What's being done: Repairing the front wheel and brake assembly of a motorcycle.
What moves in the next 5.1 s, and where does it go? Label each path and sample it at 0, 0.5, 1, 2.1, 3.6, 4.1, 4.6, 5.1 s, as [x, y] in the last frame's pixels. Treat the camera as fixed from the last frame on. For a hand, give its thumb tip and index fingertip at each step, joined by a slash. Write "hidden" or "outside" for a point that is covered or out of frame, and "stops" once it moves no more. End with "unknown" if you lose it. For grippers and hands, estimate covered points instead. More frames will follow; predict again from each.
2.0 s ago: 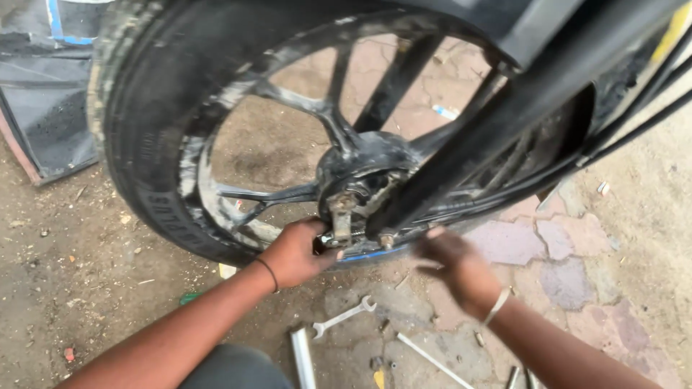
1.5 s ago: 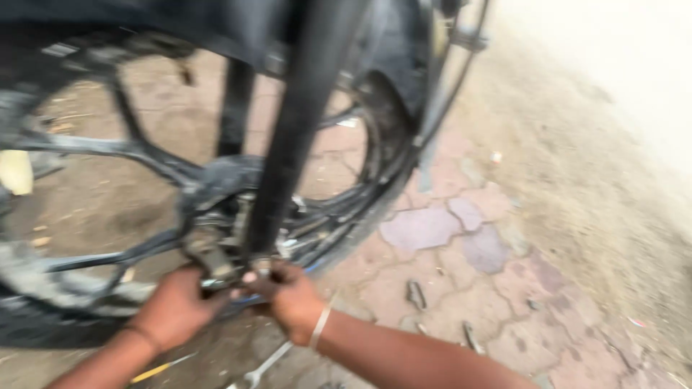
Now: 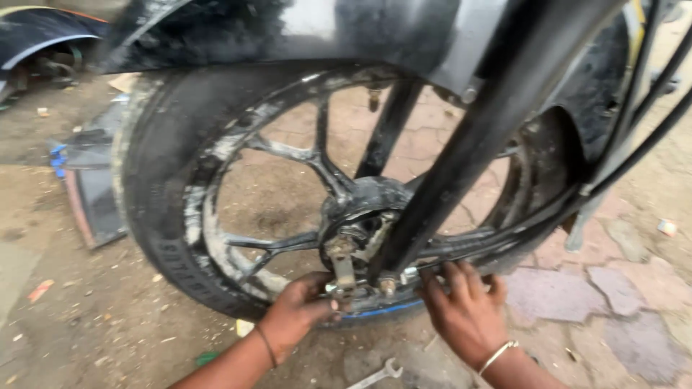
metal coil spring: hidden hidden hidden hidden hidden hidden [413, 275] [392, 274]
left hand: [337, 300]/[342, 280] [350, 297]/[357, 275] [336, 289]/[342, 279] [348, 298]/[330, 266] [336, 292]/[334, 270] [333, 287]/[329, 263] [332, 286]/[328, 265] [336, 281]/[334, 264]
right hand: [423, 289]/[427, 271] [511, 266]/[507, 254] [446, 361]/[435, 315] [396, 272]/[392, 273] [393, 341]/[386, 328] [406, 285]/[407, 283] [396, 269]/[403, 268] [376, 272]/[375, 260]

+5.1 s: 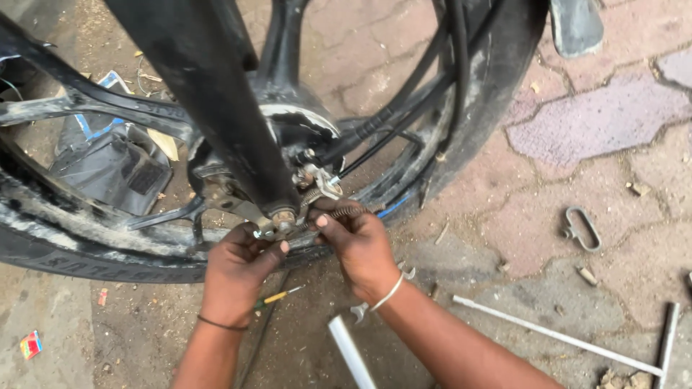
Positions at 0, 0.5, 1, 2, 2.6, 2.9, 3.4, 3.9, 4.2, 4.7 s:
metal coil spring: [346, 212] [343, 205] [336, 205] [329, 189] [337, 188] [337, 189] [335, 197] [336, 195] [331, 200] [339, 196]
left hand: [282, 247]/[276, 229] [288, 244]/[286, 222] [286, 239]/[281, 222] [289, 230]/[285, 208] [291, 230]/[288, 217] [292, 231]/[288, 217] [293, 235]/[284, 210] [294, 234]/[284, 208] [272, 252]/[249, 240] [340, 213]/[334, 191]
right hand: [320, 220]/[319, 204] [313, 218]/[324, 204] [313, 217]/[317, 206] [310, 199]/[310, 201] [317, 197]/[318, 199] [318, 201]/[318, 202] [315, 212]/[315, 210] [315, 213]/[315, 213] [312, 218]/[311, 217] [324, 210]/[312, 209]

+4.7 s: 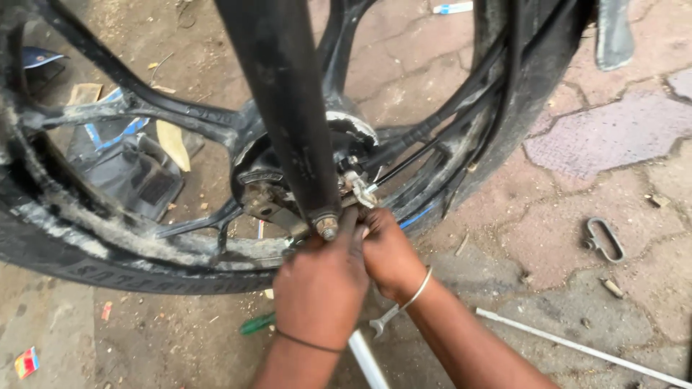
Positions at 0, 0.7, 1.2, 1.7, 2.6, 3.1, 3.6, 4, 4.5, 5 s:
metal coil spring: [357, 214] [370, 209] hidden hidden [375, 233] [358, 214] [407, 228] hidden hidden hidden
black brake cable: [512, 76] [512, 76] [512, 76] [512, 76] [512, 76] [512, 76] [512, 76] [512, 76] [496, 32] [476, 60]
left hand: [362, 232]/[356, 210] [349, 232]/[353, 212] [348, 231]/[344, 209] [350, 229]/[343, 211] [364, 245]/[354, 221] [305, 259]/[260, 246] [316, 250]/[307, 223] [329, 285]/[296, 261] [380, 299]/[377, 286] [364, 307]/[371, 304]
right hand: [342, 228]/[331, 227] [339, 237]/[341, 236] [338, 233]/[335, 229] [339, 236]/[345, 242] [379, 256]/[373, 221] [387, 223]/[379, 209] [437, 233]/[431, 224] [437, 264]/[431, 254] [451, 186]/[480, 149] [440, 197]/[440, 233]

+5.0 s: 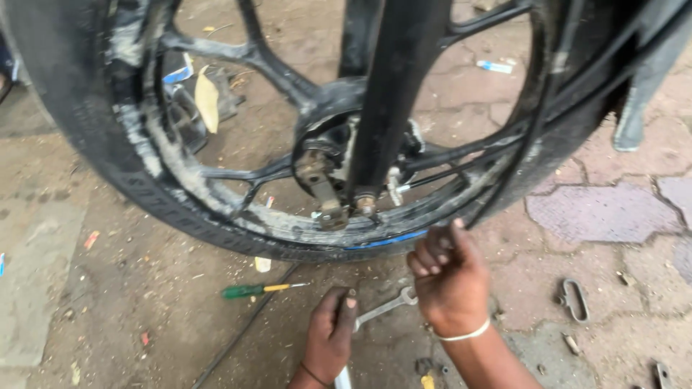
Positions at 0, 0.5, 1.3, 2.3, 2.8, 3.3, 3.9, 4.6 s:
metal coil spring: hidden hidden hidden hidden hidden [437, 308] [401, 314] hidden
black brake cable: [537, 124] [526, 135] [502, 104] [495, 139] [470, 140] [521, 138] [512, 140] [481, 151]
left hand: [353, 300]/[357, 301] [355, 314]/[360, 319] [396, 286]/[393, 279] [407, 278]/[422, 299] [384, 325]/[391, 321] [350, 349]/[366, 344] [366, 315]/[377, 320] [346, 316]/[356, 322]
right hand: [458, 222]/[450, 251] [452, 226]/[450, 255] [527, 151]/[462, 140] [434, 294]/[424, 272] [427, 257]/[410, 245] [481, 243]/[462, 240] [459, 261]/[436, 264] [424, 261]/[415, 247]

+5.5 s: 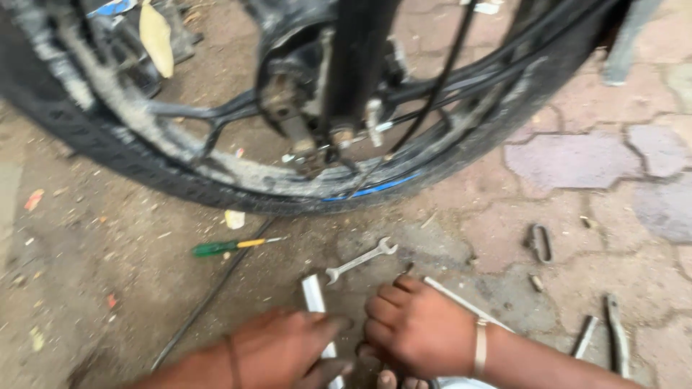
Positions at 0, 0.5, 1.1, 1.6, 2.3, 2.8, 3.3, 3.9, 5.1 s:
metal coil spring: hidden [284, 354] [294, 345] [316, 303] hidden hidden hidden [414, 165] hidden
black brake cable: [449, 70] [449, 70] [449, 70] [449, 70] outside [532, 68] [622, 16] [650, 80] [545, 106]
left hand: [339, 353]/[331, 332] [251, 364]/[241, 344] [252, 354]/[250, 339] [302, 330]/[310, 307] [347, 279]/[344, 246] [408, 260]/[411, 252] [418, 203]/[416, 204] [382, 179]/[387, 168] [380, 168]/[384, 171]
right hand: [376, 343]/[383, 326] [355, 381]/[379, 374] [335, 345]/[360, 367] [348, 315]/[341, 296] [399, 175]/[411, 164] [446, 212]/[473, 192] [482, 186]/[456, 175] [490, 164]/[487, 163] [437, 154]/[427, 149]

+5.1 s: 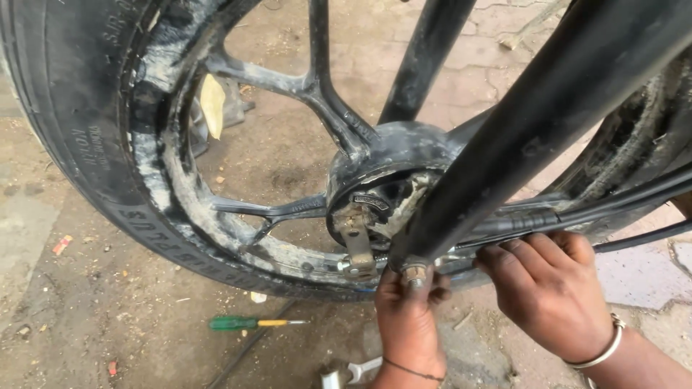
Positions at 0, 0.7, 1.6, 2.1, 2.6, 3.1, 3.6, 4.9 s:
metal coil spring: hidden hidden hidden hidden hidden [396, 276] [392, 255] [392, 255]
black brake cable: [638, 240] [625, 241] [582, 219] [575, 222] [574, 232] [591, 237] [609, 223] [609, 223]
left hand: [426, 261]/[429, 263] [400, 264]/[407, 258] [381, 252]/[394, 256] [373, 276]/[370, 263] [361, 280]/[355, 250] [382, 283]/[375, 263] [372, 277]/[366, 250] [343, 279]/[340, 256]
right hand: [497, 260]/[487, 254] [546, 251]/[551, 240] [439, 274]/[437, 281] [406, 257]/[405, 264] [408, 259]/[408, 267] [404, 265]/[408, 271] [426, 274]/[426, 280] [428, 336]/[421, 335]

